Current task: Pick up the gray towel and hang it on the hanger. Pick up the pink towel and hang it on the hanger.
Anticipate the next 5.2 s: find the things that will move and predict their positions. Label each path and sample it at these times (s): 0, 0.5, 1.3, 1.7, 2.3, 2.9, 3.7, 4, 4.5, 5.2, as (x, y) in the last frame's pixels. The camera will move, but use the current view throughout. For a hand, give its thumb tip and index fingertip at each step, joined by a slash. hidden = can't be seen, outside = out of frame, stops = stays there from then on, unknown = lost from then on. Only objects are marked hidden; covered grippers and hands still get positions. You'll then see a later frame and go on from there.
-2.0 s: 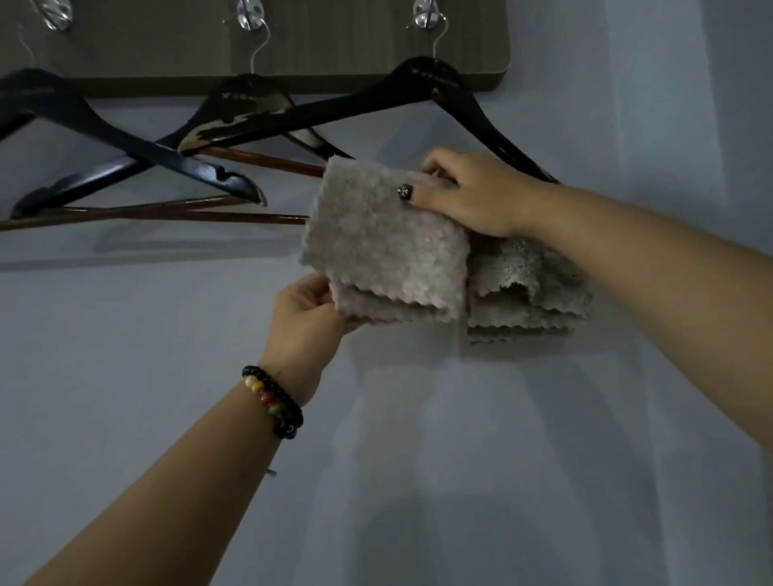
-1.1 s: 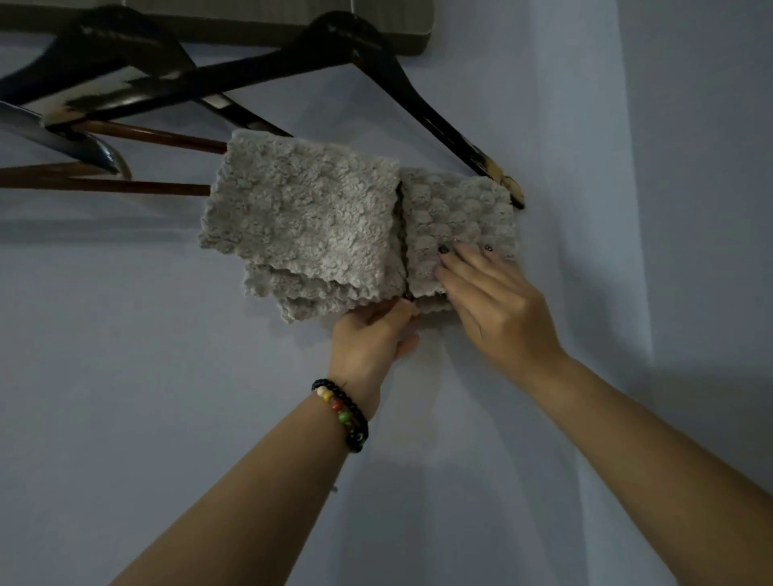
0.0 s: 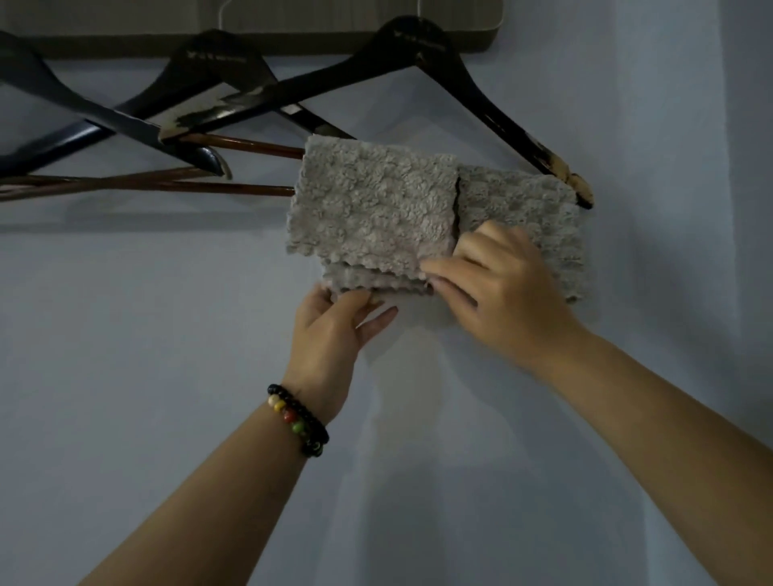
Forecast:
gray textured towel: (374, 211) (401, 219) (375, 207) (375, 207) (375, 207) hidden hidden hidden hidden hidden
left hand: (373, 294)/(374, 286) (342, 296)/(364, 267) (248, 531)/(257, 430) unknown
right hand: (437, 270)/(430, 260) (469, 289)/(465, 297) (401, 527)/(397, 424) outside unknown

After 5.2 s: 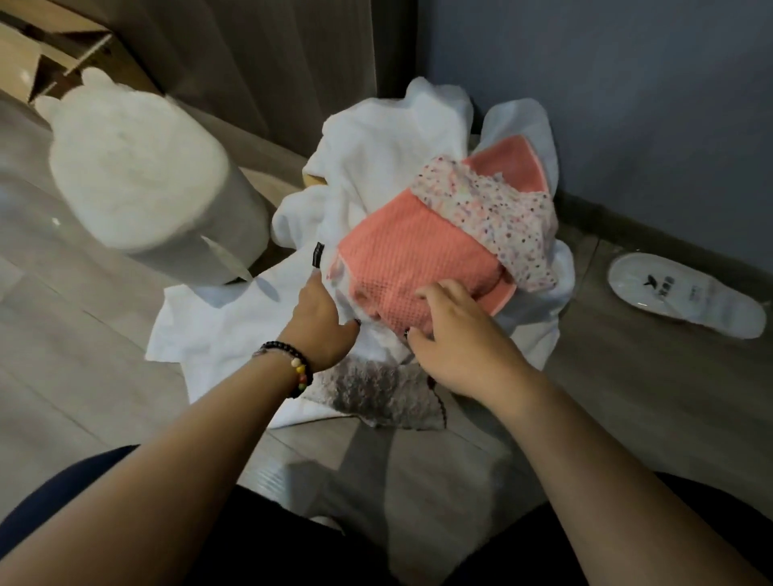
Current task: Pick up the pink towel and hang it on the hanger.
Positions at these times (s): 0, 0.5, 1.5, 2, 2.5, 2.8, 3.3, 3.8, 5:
gray textured towel: (374, 393) (387, 389) (443, 283) (481, 260) (352, 308) (351, 215) (450, 339) (473, 343) (424, 361)
pink speckled towel: (493, 217) (493, 217) (493, 217) (493, 217) (455, 191) (457, 154) (511, 224) (533, 280) (507, 316)
left hand: (357, 317)/(314, 268) (345, 358)/(336, 360) (434, 279)/(404, 231) (394, 267)/(415, 260) (313, 219)/(311, 234) (289, 198)/(300, 229) (471, 243)/(484, 259) (460, 284)/(465, 273) (418, 325)/(403, 303)
right hand: (411, 317)/(415, 291) (437, 341)/(442, 320) (475, 205)/(470, 235) (590, 167)/(587, 190) (442, 218)/(462, 169) (478, 170)/(470, 179) (530, 158)/(508, 158) (503, 277)/(519, 236) (537, 326)/(537, 313)

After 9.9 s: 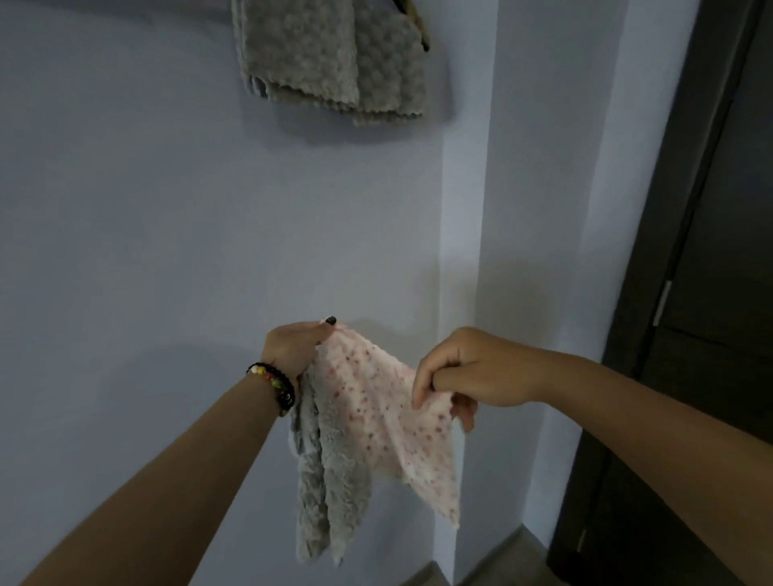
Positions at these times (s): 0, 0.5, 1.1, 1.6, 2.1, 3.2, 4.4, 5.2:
gray textured towel: (329, 471) (326, 439) (256, 463) (232, 475) (245, 471) (270, 428) (113, 138) (120, 137)
pink speckled towel: (396, 417) (368, 371) (333, 360) (294, 371) (323, 389) (326, 298) outside (200, 2)
left hand: (335, 317)/(330, 327) (309, 306)/(313, 316) (260, 309)/(268, 318) (244, 305)/(256, 305) (264, 316)/(269, 316) (247, 275)/(261, 283) outside outside
right hand: (433, 374)/(410, 400) (375, 302)/(384, 304) (310, 270)/(317, 264) (257, 298)/(259, 299) (267, 308)/(280, 302) (329, 253)/(337, 217) outside outside

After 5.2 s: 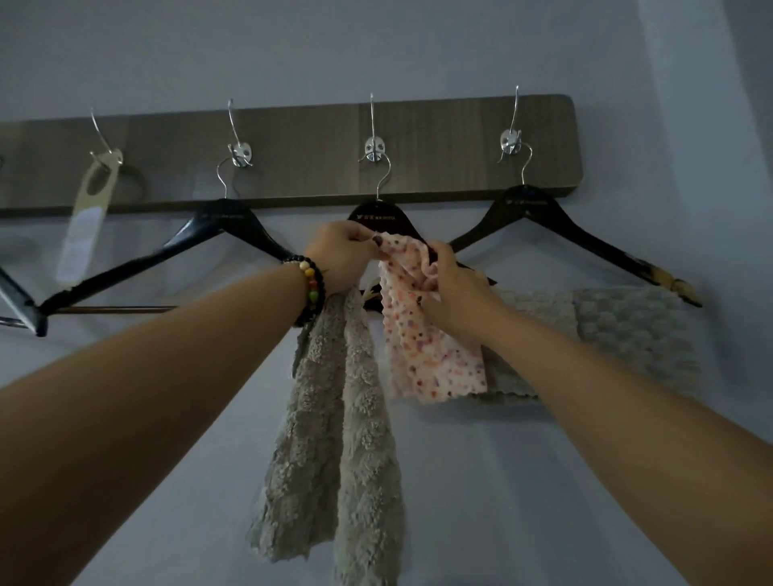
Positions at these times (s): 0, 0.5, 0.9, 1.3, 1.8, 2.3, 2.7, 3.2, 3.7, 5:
gray textured towel: (336, 441) (364, 468) (337, 484) (378, 501) (292, 509) (221, 515) (177, 488) (197, 473) (266, 507) outside
pink speckled towel: (423, 326) (463, 342) (495, 342) (499, 322) (502, 344) (506, 331) (465, 333) (452, 339) (414, 334) (414, 334)
black wooden hanger with chipped ends: (525, 211) (539, 202) (544, 200) (555, 192) (554, 197) (547, 196) (538, 203) (538, 209) (526, 212) (526, 212)
black wooden hanger: (379, 217) (379, 217) (379, 217) (383, 216) (351, 205) (345, 201) (331, 186) (329, 183) (356, 211) (401, 237)
left hand: (380, 243)/(384, 247) (411, 268)/(404, 291) (431, 247)/(438, 279) (421, 299)/(423, 277) (367, 294)/(349, 286) (337, 279)/(327, 273) (305, 275)/(305, 260) (303, 282)/(305, 264) (358, 301)/(351, 291) (389, 540)/(359, 492)
right hand: (420, 296)/(427, 239) (428, 291)/(452, 214) (439, 297)/(463, 203) (466, 286)/(485, 197) (446, 303)/(482, 304) (486, 310)/(503, 310) (448, 316)/(495, 320) (436, 322)/(481, 312) (480, 286)/(464, 288) outside

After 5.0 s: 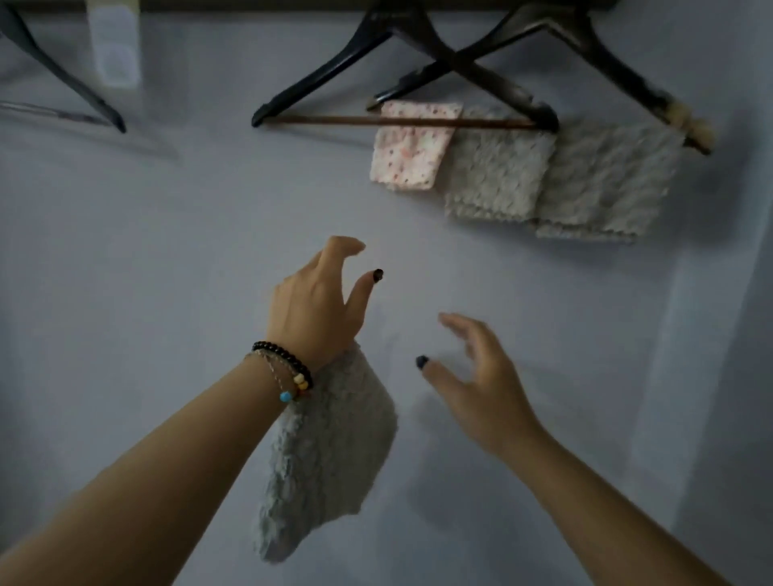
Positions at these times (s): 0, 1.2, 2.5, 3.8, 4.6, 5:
gray textured towel: (326, 447) outside outside outside (104, 372) (97, 273)
black wooden hanger: outside outside outside (21, 422) (53, 26) outside
left hand: (373, 273)/(355, 246) outside outside outside (52, 329)/(82, 343) (73, 254)/(76, 252)
right hand: (419, 358)/(438, 314) outside outside (19, 544)/outside (158, 129)/(152, 158) (97, 18)/(100, 31)

